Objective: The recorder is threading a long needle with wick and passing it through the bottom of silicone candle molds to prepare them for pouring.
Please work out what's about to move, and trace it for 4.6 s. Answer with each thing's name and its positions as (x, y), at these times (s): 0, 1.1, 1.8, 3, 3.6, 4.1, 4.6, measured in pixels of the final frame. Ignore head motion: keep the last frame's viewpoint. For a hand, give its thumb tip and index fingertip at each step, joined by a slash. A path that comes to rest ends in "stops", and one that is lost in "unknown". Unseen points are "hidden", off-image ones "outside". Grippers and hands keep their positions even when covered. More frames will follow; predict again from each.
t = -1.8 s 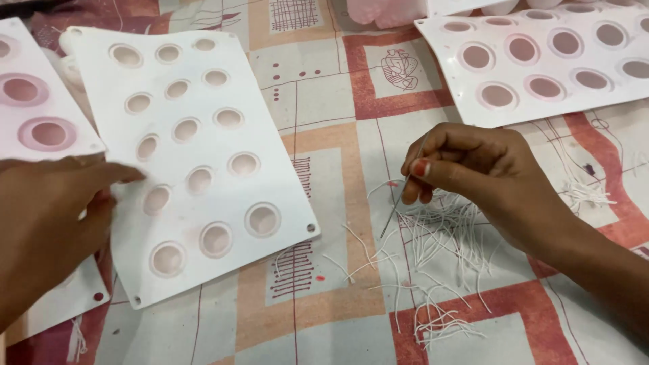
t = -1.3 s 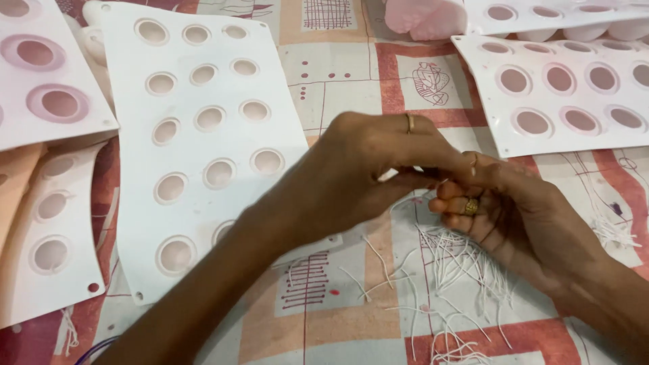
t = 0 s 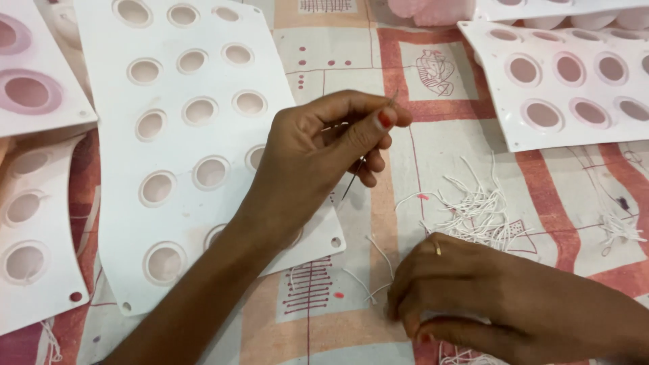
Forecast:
long metal needle: (365, 154) (425, 180) (426, 190) (428, 195) (429, 195) (428, 208) (429, 204)
short white wick: (390, 309) (454, 203) (458, 215) (454, 220) (454, 222) (448, 225) (444, 217)
left hand: (385, 120)/(403, 122) (419, 187)/(433, 199) (424, 195)/(430, 197) (424, 201)/(431, 207) (424, 204)/(429, 208) (427, 210)/(429, 221) (430, 210)/(431, 217)
right hand: (427, 350)/(423, 339) (471, 179)/(455, 201) (463, 184)/(442, 190) (458, 190)/(438, 195) (454, 192)/(436, 194) (448, 207)/(439, 201) (450, 207)/(442, 192)

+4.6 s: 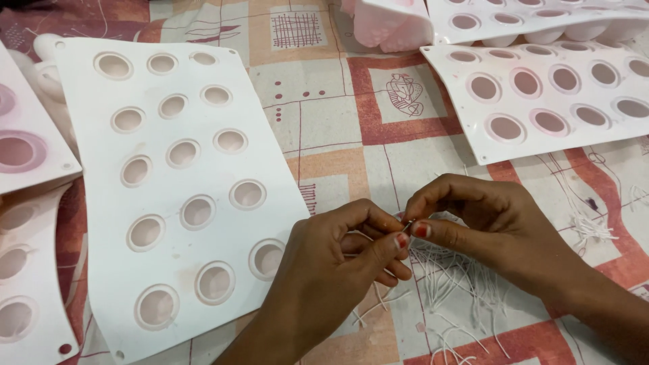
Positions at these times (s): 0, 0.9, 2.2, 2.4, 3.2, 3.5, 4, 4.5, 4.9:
white fifteen-cavity silicone mold: (182, 161) (182, 161) (182, 161) (182, 161) (182, 161) (182, 161) (182, 161) (200, 157) (231, 145)
long metal needle: (400, 233) (404, 238) (370, 226) (366, 225) (388, 228) (425, 217) (459, 173) (444, 189) (437, 201)
short white wick: (418, 241) (419, 235) (426, 210) (406, 231) (411, 230) (435, 219) (480, 199) (531, 176) (520, 206)
left hand: (401, 240)/(403, 245) (403, 244)/(408, 246) (395, 228)/(397, 228) (391, 227)/(394, 228) (393, 237)/(396, 235) (393, 226)/(401, 217) (325, 306)/(282, 229) (229, 306)/(230, 263) (294, 182)/(295, 192)
right hand: (421, 232)/(414, 217) (430, 227)/(420, 223) (441, 207)/(440, 202) (462, 207)/(439, 175) (422, 232)/(421, 217) (449, 201)/(452, 200) (528, 163)/(529, 167) (497, 156)/(486, 160) (482, 205)/(472, 196)

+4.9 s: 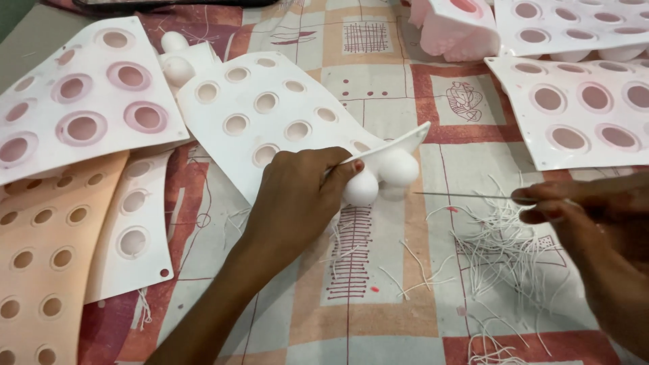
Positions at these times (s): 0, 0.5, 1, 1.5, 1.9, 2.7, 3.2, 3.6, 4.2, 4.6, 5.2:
white fifteen-cavity silicone mold: (294, 132) (297, 134) (296, 136) (295, 137) (295, 135) (293, 135) (292, 139) (295, 141) (298, 142) stops
long metal needle: (487, 197) (430, 226) (419, 229) (384, 224) (375, 222) (380, 226) (358, 207) (393, 221) (393, 217) (427, 196) (425, 229)
short white wick: (578, 207) (527, 238) (474, 271) (406, 258) (404, 268) (399, 287) hidden hidden hidden hidden hidden
left hand: (353, 163)/(351, 174) (347, 166)/(348, 166) (346, 170)/(349, 163) (344, 175)/(350, 162) (352, 175)/(354, 159) (354, 190)/(353, 172) (361, 196)/(347, 185) (400, 231)/(388, 203) (385, 254)/(395, 189) (388, 257)/(398, 191) (377, 243)/(380, 231)
right hand: (535, 203)/(525, 195) (512, 263)/(511, 254) (482, 279)/(536, 303) (430, 291)/(432, 275) (391, 265)/(403, 258) (402, 265)/(399, 241) (403, 223)/(386, 209) (396, 249)/(391, 222) (406, 227)/(398, 217) (434, 209)/(424, 198) (437, 234)/(425, 224)

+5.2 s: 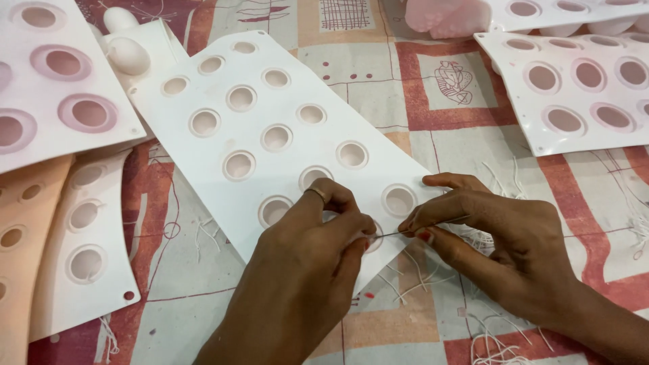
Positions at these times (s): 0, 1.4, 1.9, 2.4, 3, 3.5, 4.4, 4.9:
white fifteen-cavity silicone mold: (277, 142) (286, 146) (286, 130) (275, 96) (275, 96) (276, 96) (259, 80) (245, 83)
long metal needle: (416, 228) (464, 182) (482, 160) (465, 173) (465, 173) (463, 174) (455, 193) (195, 293)
short white wick: (283, 239) (283, 239) (283, 239) (283, 239) (283, 239) (283, 239) (283, 239) (192, 277)
left hand: (366, 247)/(369, 234) (278, 172)/(263, 159) (242, 148)/(213, 89) (232, 140)/(232, 123) (250, 194)/(251, 190) (251, 167)/(252, 166) (239, 124)/(236, 109) (232, 125)/(228, 99)
right hand: (429, 234)/(416, 223) (473, 191)/(459, 181) (493, 164)/(479, 160) (475, 178)/(462, 172) (472, 183)/(459, 177) (470, 182)/(458, 179) (475, 193)/(461, 186) (226, 296)/(195, 292)

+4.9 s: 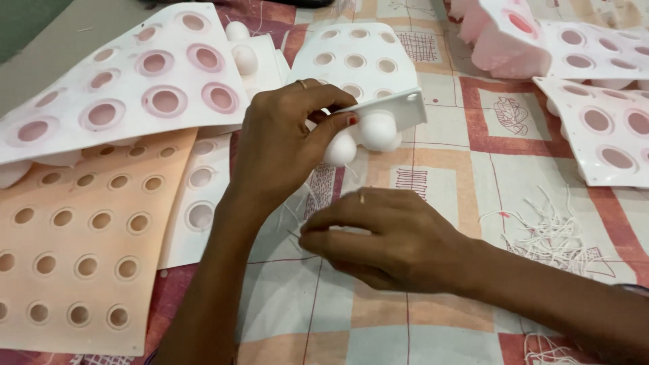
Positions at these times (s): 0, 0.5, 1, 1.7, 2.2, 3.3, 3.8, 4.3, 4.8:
white fifteen-cavity silicone mold: (355, 86) (354, 88) (354, 84) (365, 85) (360, 86) (363, 103) stops
long metal needle: (309, 241) (473, 226) (395, 204) (336, 194) (357, 213) (420, 231) (496, 224) (482, 229) (462, 181)
short white wick: (302, 231) (378, 224) (384, 222) hidden hidden hidden hidden hidden hidden
short white wick: (309, 193) (309, 193) (309, 193) (323, 195) (337, 233) (396, 232) (422, 245) stops
left hand: (351, 115)/(350, 95) (352, 117)/(352, 99) (352, 109)/(351, 90) (356, 99)/(351, 87) (358, 105)/(355, 91) (395, 205)/(388, 180) (436, 209)/(442, 185) (488, 232)/(498, 221) (465, 178)/(476, 199)
right hand: (330, 250)/(312, 239) (470, 230)/(451, 220) (416, 212)/(403, 202) (351, 202)/(341, 192) (373, 218)/(359, 210) (452, 254)/(435, 232) (529, 234)/(517, 212) (513, 256)/(497, 240) (497, 303)/(488, 288)

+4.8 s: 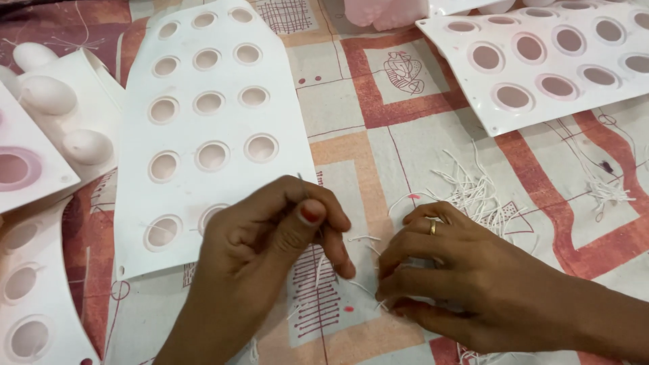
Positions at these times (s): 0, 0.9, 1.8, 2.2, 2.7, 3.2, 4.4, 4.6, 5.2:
long metal needle: (312, 208) (349, 229) (346, 229) (357, 228) (352, 234) (409, 227) (384, 223) (384, 222) (384, 230)
short white wick: (385, 298) (382, 240) (386, 251) (390, 242) (390, 252) (368, 245) (372, 245) (372, 249) (384, 242)
left hand: (311, 208)/(338, 222) (386, 255)/(374, 246) (369, 246)/(365, 245) (380, 250)/(379, 246) (379, 248)/(380, 250) (361, 234)/(386, 251) (365, 238)/(372, 239) (365, 243)/(373, 237) (376, 246)/(381, 245)
right hand: (399, 321)/(388, 306) (404, 241)/(392, 235) (451, 208)/(435, 192) (402, 280)/(388, 230) (403, 257)/(394, 242) (422, 226)/(419, 240) (402, 223)/(384, 230) (402, 225)/(381, 219) (407, 225)/(386, 232)

